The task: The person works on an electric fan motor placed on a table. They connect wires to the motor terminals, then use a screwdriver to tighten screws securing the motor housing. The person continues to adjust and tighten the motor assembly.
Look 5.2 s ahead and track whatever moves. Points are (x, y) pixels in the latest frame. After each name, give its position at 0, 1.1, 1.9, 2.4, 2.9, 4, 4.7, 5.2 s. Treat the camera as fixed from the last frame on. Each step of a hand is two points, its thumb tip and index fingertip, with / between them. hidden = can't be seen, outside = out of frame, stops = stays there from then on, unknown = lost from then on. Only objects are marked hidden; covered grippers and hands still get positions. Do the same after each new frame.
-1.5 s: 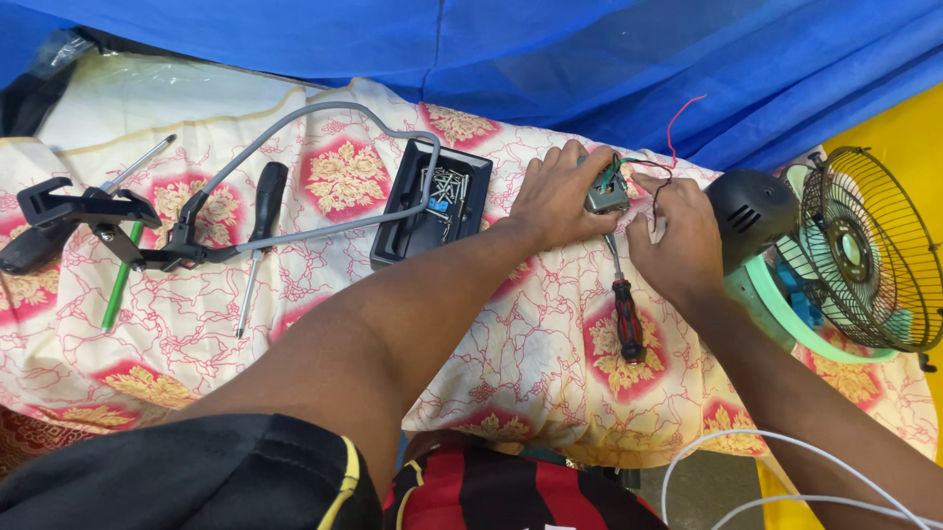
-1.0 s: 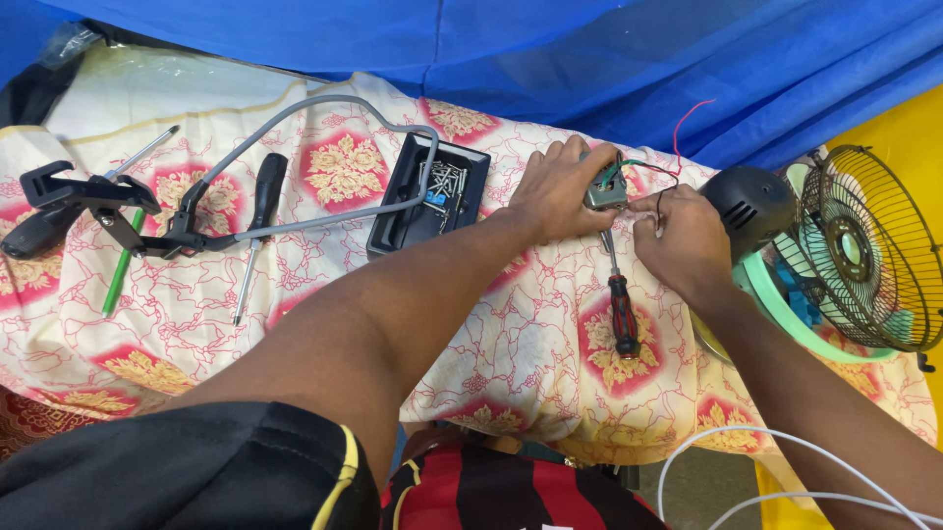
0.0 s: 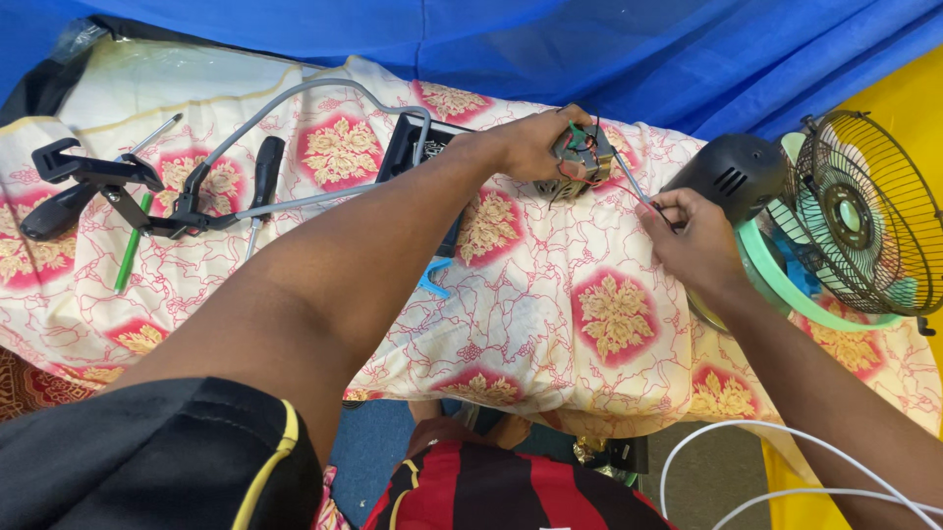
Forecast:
left hand: (578, 178)/(586, 120) (569, 193)/(583, 119) (560, 186)/(544, 141) (556, 177)/(546, 153) (554, 176)/(547, 155) (557, 172)/(546, 152) stops
right hand: (640, 214)/(644, 212) (643, 227)/(645, 212) (638, 223)/(644, 207) (631, 222)/(638, 203) (628, 222)/(635, 205) (631, 232)/(648, 211) (649, 220)/(654, 212) (647, 208)/(645, 211)

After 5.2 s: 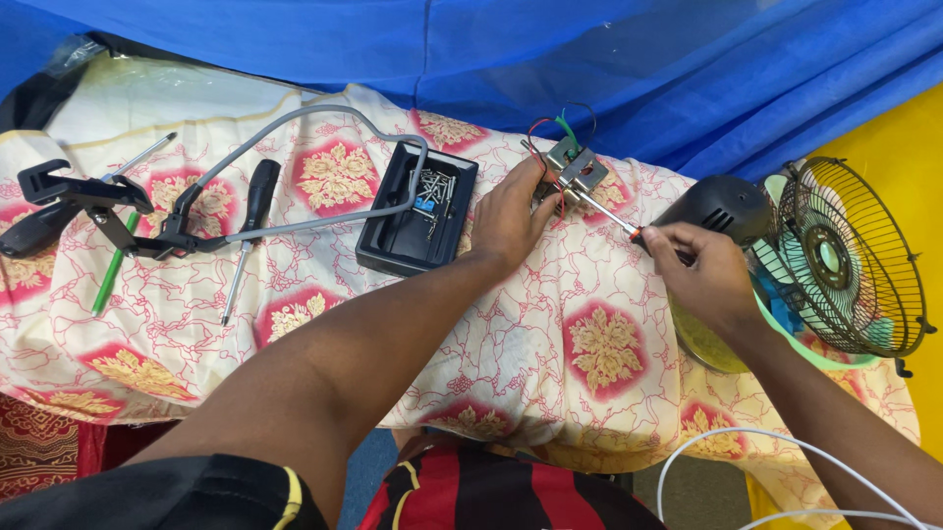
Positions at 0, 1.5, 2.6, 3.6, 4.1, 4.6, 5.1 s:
right hand: (642, 237)/(640, 239) (645, 246)/(644, 247) (651, 233)/(647, 267) (652, 240)/(630, 270) (658, 245)/(645, 282) (655, 234)/(644, 270) (648, 237)/(638, 269)

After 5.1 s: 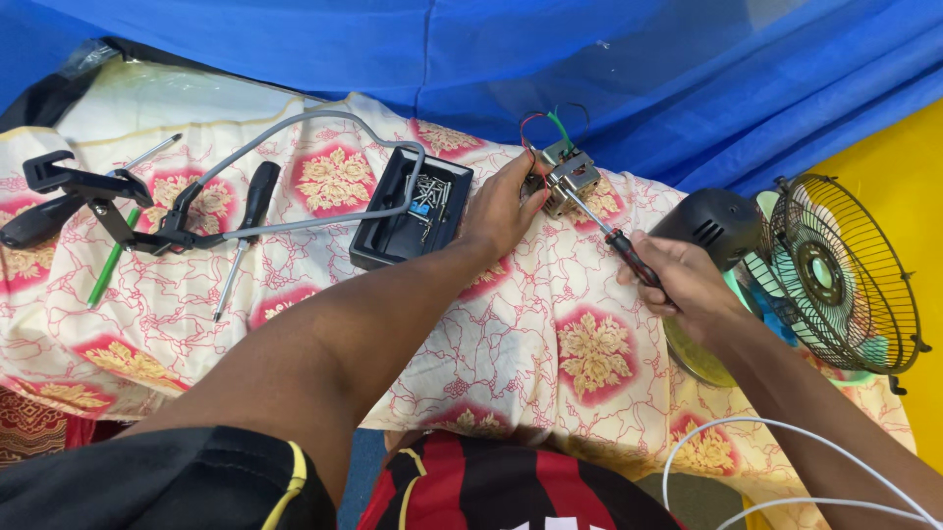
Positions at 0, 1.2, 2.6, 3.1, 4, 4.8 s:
right hand: (638, 238)/(628, 270) (640, 228)/(633, 262) (640, 246)/(632, 247) (623, 252)/(628, 222) (600, 252)/(599, 222) (617, 244)/(599, 239)

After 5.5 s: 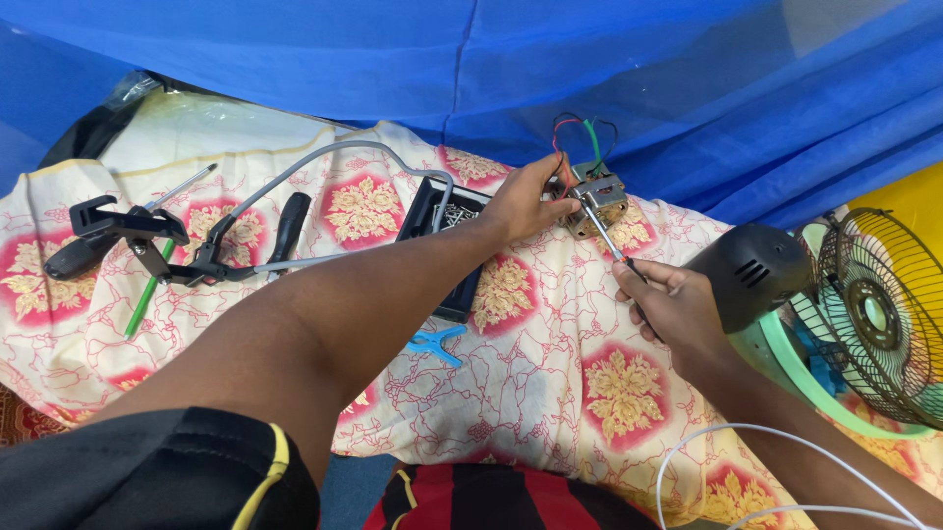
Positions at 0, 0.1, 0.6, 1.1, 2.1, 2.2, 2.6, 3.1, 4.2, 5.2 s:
metal fan motor with wires: (594, 202) (595, 199) (594, 200) (595, 194) (586, 196) (581, 196) (581, 181) (575, 187) (581, 232) (580, 264)
red and black handled screwdriver: (623, 261) (623, 257) (621, 264) (625, 258) (625, 254) (621, 255) (645, 260) (672, 275) (656, 280) (665, 275)
left hand: (577, 207)/(568, 184) (577, 202)/(566, 183) (578, 203)/(571, 184) (580, 198)/(572, 181) (576, 198)/(570, 174) (576, 198)/(569, 174) (579, 199)/(566, 169) (594, 227)/(567, 153) (574, 260)/(580, 202) (473, 192)/(465, 174)
right hand: (619, 270)/(611, 275) (619, 269)/(613, 274) (625, 264)/(608, 273) (617, 274)/(617, 243) (630, 250)/(608, 254) (624, 251)/(602, 256) (631, 275)/(637, 271) (637, 271)/(654, 282) (630, 278)/(634, 281) (640, 277)/(648, 276)

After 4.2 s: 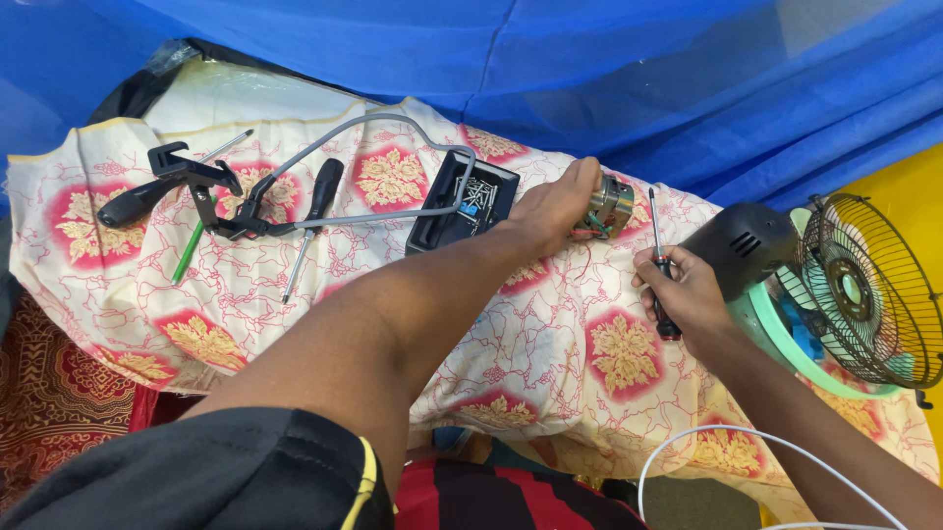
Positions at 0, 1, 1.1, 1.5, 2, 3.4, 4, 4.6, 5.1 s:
metal fan motor with wires: (604, 206) (596, 232) stops
red and black handled screwdriver: (660, 264) (669, 259) (667, 258) (671, 261) (676, 262) (683, 264) (690, 265) (701, 268) (699, 274)
left hand: (583, 240)/(592, 184) (488, 171)/(480, 152) (486, 177)/(479, 156) (486, 192)/(480, 163) (552, 134)/(551, 141) (475, 196)/(480, 151) (457, 213)/(462, 183) (441, 212)/(447, 191) (456, 217)/(454, 206)
right hand: (636, 261)/(639, 264) (645, 260)/(652, 259) (644, 261)/(651, 260) (645, 263)/(649, 257) (649, 261)/(655, 256) (658, 265)/(662, 260) (662, 266)/(667, 261) (672, 269)/(677, 265) (672, 275)/(677, 270)

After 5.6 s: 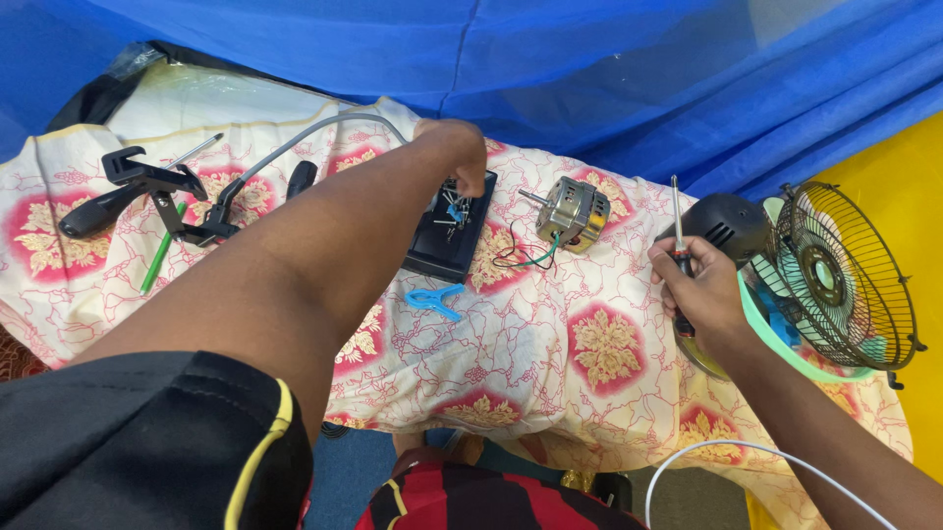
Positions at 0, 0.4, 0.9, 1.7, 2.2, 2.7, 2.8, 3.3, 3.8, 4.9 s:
red and black handled screwdriver: (681, 255) (677, 224) (704, 217) (702, 186) (701, 189) (690, 209) (687, 206) (669, 216) (659, 241) (654, 232)
long silver screw: hidden hidden (655, 207) (669, 157) (660, 167) (646, 186) (639, 190) (616, 220) (601, 234) (598, 227)
left hand: (457, 191)/(458, 189) (594, 202)/(573, 202) (640, 219)/(647, 200) (658, 148)/(663, 146) (654, 159)/(657, 159) (639, 181)/(629, 183) (630, 186)/(612, 188) (593, 146)/(573, 160) (587, 191)/(572, 185) (589, 184)/(572, 183)
right hand: (651, 255)/(655, 250) (646, 211)/(639, 226) (669, 198)/(663, 199) (686, 158)/(667, 179) (673, 166)/(671, 175) (658, 188)/(653, 194) (648, 194)/(648, 195) (626, 220)/(630, 219) (614, 237)/(624, 237) (612, 230)/(616, 230)

